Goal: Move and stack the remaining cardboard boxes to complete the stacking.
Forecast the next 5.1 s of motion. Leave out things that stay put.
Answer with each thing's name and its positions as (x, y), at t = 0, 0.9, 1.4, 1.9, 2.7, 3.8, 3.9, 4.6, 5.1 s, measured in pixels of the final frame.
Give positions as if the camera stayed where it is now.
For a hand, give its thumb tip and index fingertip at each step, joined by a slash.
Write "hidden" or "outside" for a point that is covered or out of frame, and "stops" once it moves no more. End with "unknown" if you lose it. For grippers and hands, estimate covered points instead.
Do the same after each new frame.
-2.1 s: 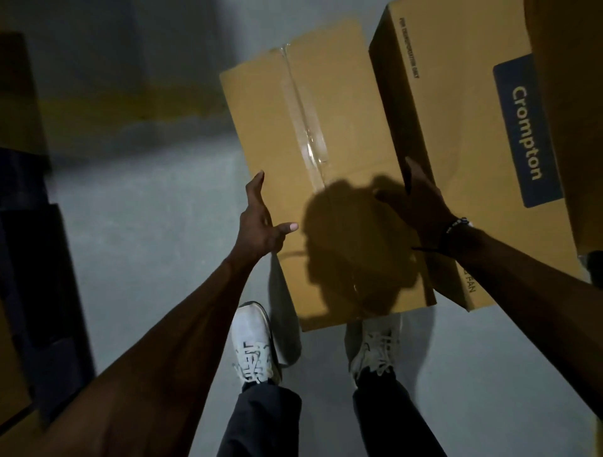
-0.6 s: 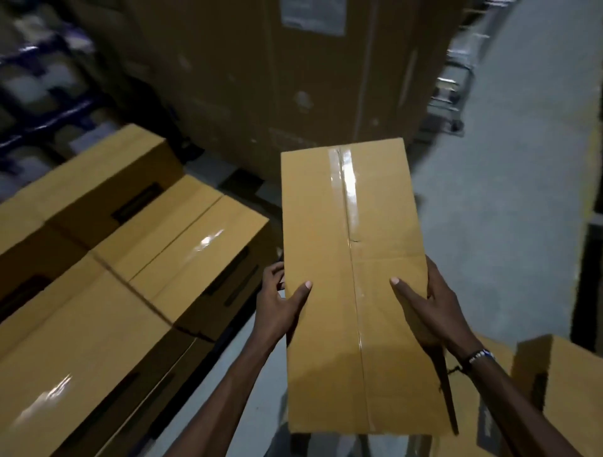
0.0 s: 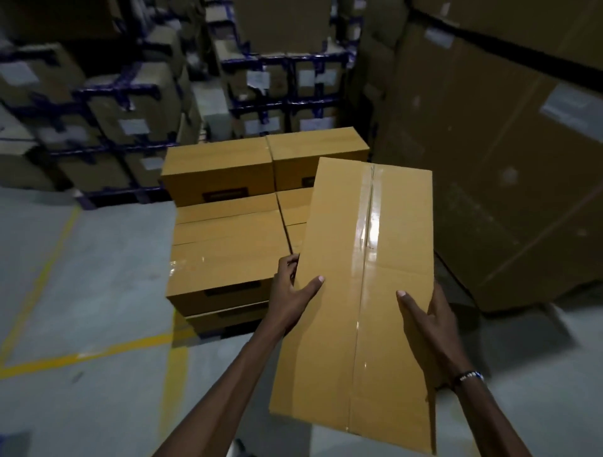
tan taped Crompton cardboard box: (363, 287) (219, 255) (248, 194) (261, 163) (267, 159) (286, 170) (286, 169) (274, 155) (282, 156)
left hand: (323, 278)/(303, 256) (198, 237)/(192, 220) (239, 181)/(237, 169) (258, 159)/(261, 150) (271, 152)/(281, 147) (288, 162)/(301, 158) (288, 162)/(301, 158) (250, 172)/(279, 163) (256, 171)/(281, 160)
right hand: (406, 296)/(421, 273) (260, 261)/(292, 248) (277, 208)/(301, 206) (281, 176)/(307, 183) (281, 168)/(300, 182) (299, 180)/(315, 193) (296, 180)/(312, 192) (259, 183)/(277, 193) (270, 184)/(287, 195)

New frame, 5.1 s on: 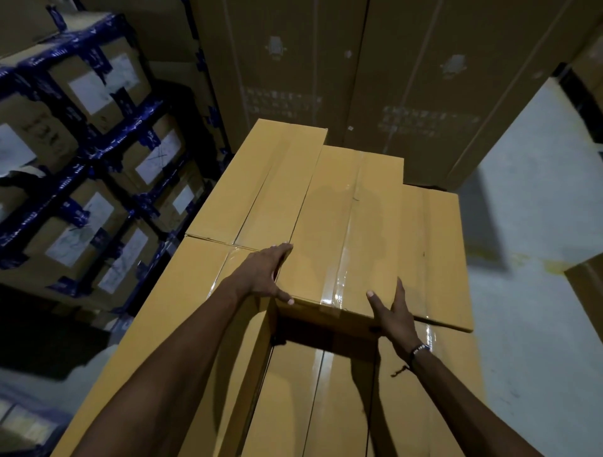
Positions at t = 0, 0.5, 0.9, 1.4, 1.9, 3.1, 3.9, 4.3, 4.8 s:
tan taped Crompton cardboard box: (347, 234) (350, 213) (351, 207) (355, 205) (389, 199) outside hidden hidden hidden
left hand: (293, 302)/(290, 243) (293, 277)/(290, 243) (294, 263)/(289, 238) (293, 263)/(290, 238) (341, 258)/(320, 238) outside outside outside outside
right hand: (369, 293)/(399, 276) (371, 268)/(400, 256) (370, 257)/(399, 246) (371, 256)/(400, 247) (436, 236)/(451, 229) outside outside outside outside

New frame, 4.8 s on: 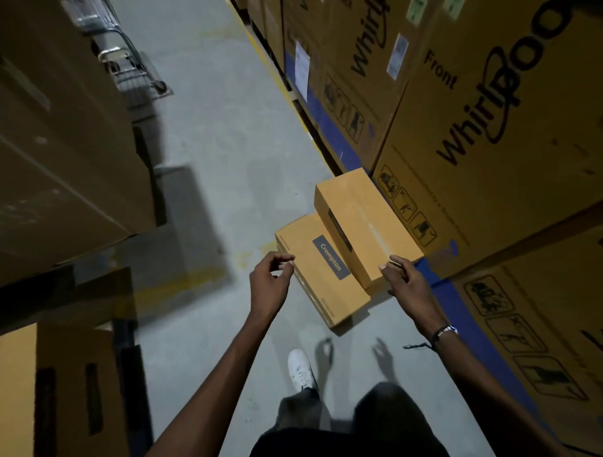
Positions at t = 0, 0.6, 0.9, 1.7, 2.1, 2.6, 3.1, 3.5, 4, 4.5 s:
tan taped Crompton cardboard box: (320, 269) (320, 269) (315, 270) (301, 278) (293, 286) (286, 290) (273, 276) (245, 256) (205, 270) outside
left hand: (289, 263)/(293, 261) (297, 268)/(297, 265) (310, 271)/(308, 266) (315, 272)/(303, 266) (311, 271)/(292, 271) (297, 281)/(271, 283) (275, 274)/(258, 269) (239, 250)/(215, 253) (175, 326)/(117, 320) outside
right hand: (381, 266)/(388, 257) (334, 252)/(343, 253) (332, 265)/(337, 259) (324, 271)/(324, 267) (318, 274)/(319, 270) (310, 271)/(319, 275) (301, 265)/(311, 263) (278, 230)/(289, 223) (235, 219)/(224, 195) outside

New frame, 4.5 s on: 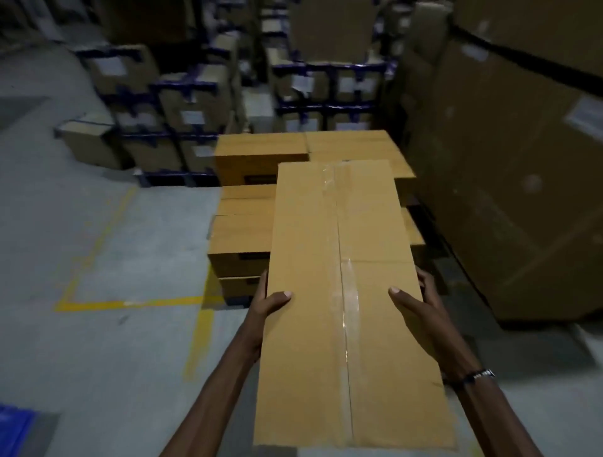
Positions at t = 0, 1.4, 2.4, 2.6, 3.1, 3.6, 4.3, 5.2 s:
tan taped Crompton cardboard box: (344, 297) (52, 188) (108, 148) (136, 145) (181, 138) (201, 132) (238, 150) (254, 163)
left hand: (294, 296)/(285, 271) outside (74, 125)/(96, 124) (111, 122)/(132, 121) (168, 115)/(188, 117) (202, 119)/(214, 117) (233, 135)/(249, 139) (250, 153)/(264, 155)
right hand: (389, 295)/(403, 268) (80, 170)/(99, 155) (115, 141)/(136, 136) (140, 139)/(158, 135) (172, 130)/(196, 137) (189, 123)/(206, 135) (231, 151)/(246, 161) (248, 169)/(262, 179)

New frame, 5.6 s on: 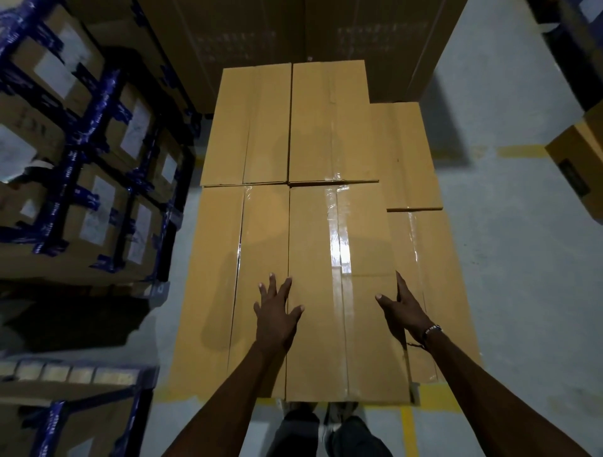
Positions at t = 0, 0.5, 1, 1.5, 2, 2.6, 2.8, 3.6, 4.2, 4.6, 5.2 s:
tan taped Crompton cardboard box: (343, 287) (342, 282) (342, 282) (341, 281) (345, 282) (346, 273) stops
left hand: (303, 305)/(288, 277) (304, 357)/(296, 315) (291, 407)/(292, 347) (287, 398)/(291, 344) (290, 406)/(292, 351) (400, 395)/(400, 404) (467, 421)/(470, 429) outside outside outside outside
right hand: (377, 295)/(396, 270) (390, 353)/(403, 329) (398, 379)/(407, 359) (395, 373)/(404, 354) (403, 382)/(410, 366) outside outside outside outside outside outside

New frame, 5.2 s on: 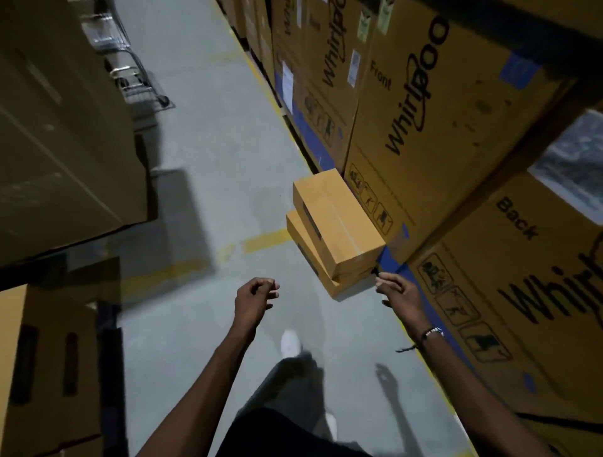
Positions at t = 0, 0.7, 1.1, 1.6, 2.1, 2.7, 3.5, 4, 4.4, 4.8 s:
tan taped Crompton cardboard box: (336, 222) (336, 222) (337, 218) (331, 226) (330, 227) (305, 225) (188, 285) (128, 391) (57, 439) outside
left hand: (267, 284)/(274, 286) (307, 193)/(305, 195) (322, 206)/(315, 203) (332, 222)/(313, 212) (331, 224)/(315, 211) (307, 214)/(279, 206) (192, 301)/(112, 351) outside outside outside
right hand: (378, 284)/(377, 276) (365, 199)/(370, 193) (358, 204)/(362, 196) (352, 213)/(356, 200) (351, 214)/(359, 204) (331, 200)/(332, 185) (212, 225)/(181, 193) (111, 348)/(49, 315) (20, 400)/outside outside

